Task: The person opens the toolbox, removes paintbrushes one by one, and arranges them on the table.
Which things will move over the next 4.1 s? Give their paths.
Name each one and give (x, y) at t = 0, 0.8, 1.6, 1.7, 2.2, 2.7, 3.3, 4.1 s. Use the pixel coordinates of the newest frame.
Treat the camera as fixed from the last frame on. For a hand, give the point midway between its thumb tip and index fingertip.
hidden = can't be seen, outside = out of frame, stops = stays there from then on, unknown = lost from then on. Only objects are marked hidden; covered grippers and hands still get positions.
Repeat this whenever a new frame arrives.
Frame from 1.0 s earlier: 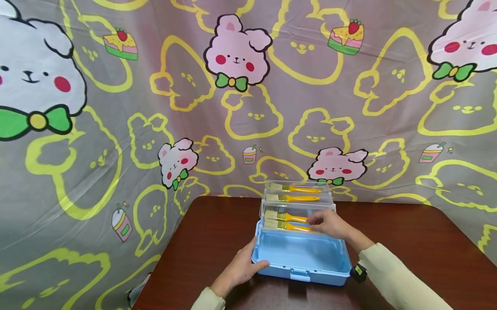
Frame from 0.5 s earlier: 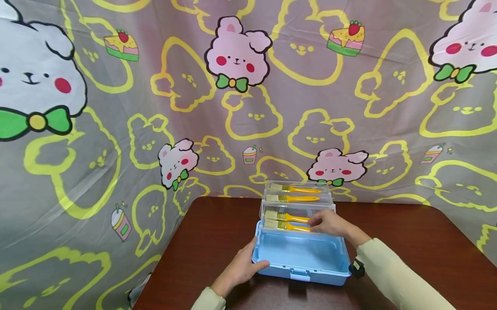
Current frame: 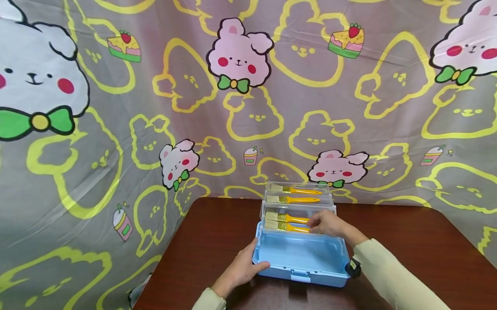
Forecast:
yellow-handled paintbrush: (293, 228) (292, 228) (293, 225) (293, 225) (296, 222) (301, 218) (316, 211) (350, 209)
right hand: (308, 230) (308, 231) (305, 226) (305, 227) (310, 225) (317, 223) (332, 221) (366, 222)

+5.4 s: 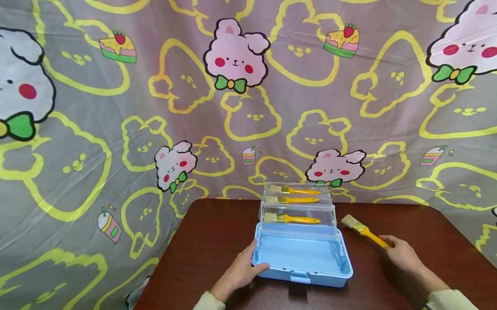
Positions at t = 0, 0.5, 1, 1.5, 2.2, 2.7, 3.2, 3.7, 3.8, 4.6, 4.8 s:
yellow-handled paintbrush: (367, 232) (367, 231) (372, 232) (370, 239) (365, 240) (361, 241) (359, 243) (351, 234) stops
right hand: (383, 242) (382, 248) (380, 251) (376, 257) (369, 260) (368, 261) (367, 262) (367, 256) (366, 251) (337, 224) (328, 219)

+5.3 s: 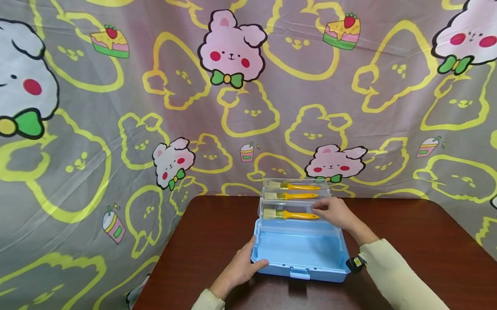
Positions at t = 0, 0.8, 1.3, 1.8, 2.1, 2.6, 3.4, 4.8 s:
yellow-handled paintbrush: (290, 214) (290, 214) (289, 216) (290, 218) (289, 218) (290, 217) (290, 217) (301, 214)
right hand: (312, 211) (310, 216) (309, 220) (310, 222) (310, 224) (309, 221) (303, 221) (313, 218)

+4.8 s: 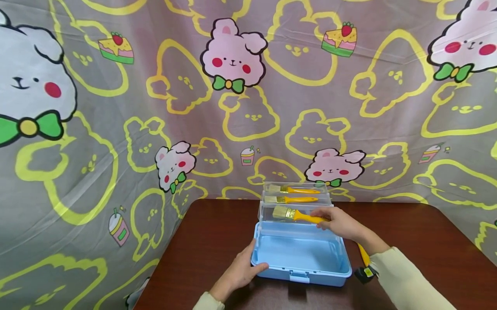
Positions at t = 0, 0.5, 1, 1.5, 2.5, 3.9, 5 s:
yellow-handled paintbrush: (301, 216) (313, 213) (335, 210) (352, 211) (379, 224) (391, 237) (386, 245)
right hand: (313, 221) (328, 220) (348, 220) (366, 222) (394, 236) (404, 250) (392, 256)

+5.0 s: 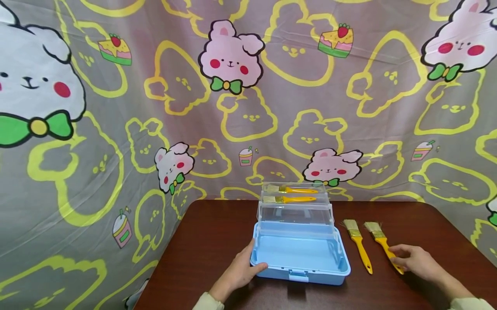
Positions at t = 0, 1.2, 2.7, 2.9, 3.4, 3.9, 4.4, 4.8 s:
right hand: (390, 256) (386, 257) (379, 237) (369, 228) (346, 211) (328, 197) (319, 195) (317, 194)

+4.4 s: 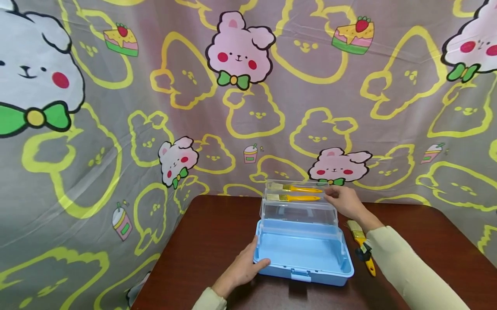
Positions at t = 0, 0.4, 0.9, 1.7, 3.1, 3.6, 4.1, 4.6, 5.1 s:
right hand: (325, 195) (322, 194) (318, 196) (315, 200) (312, 198) (307, 200) (302, 204) (305, 203) (317, 200)

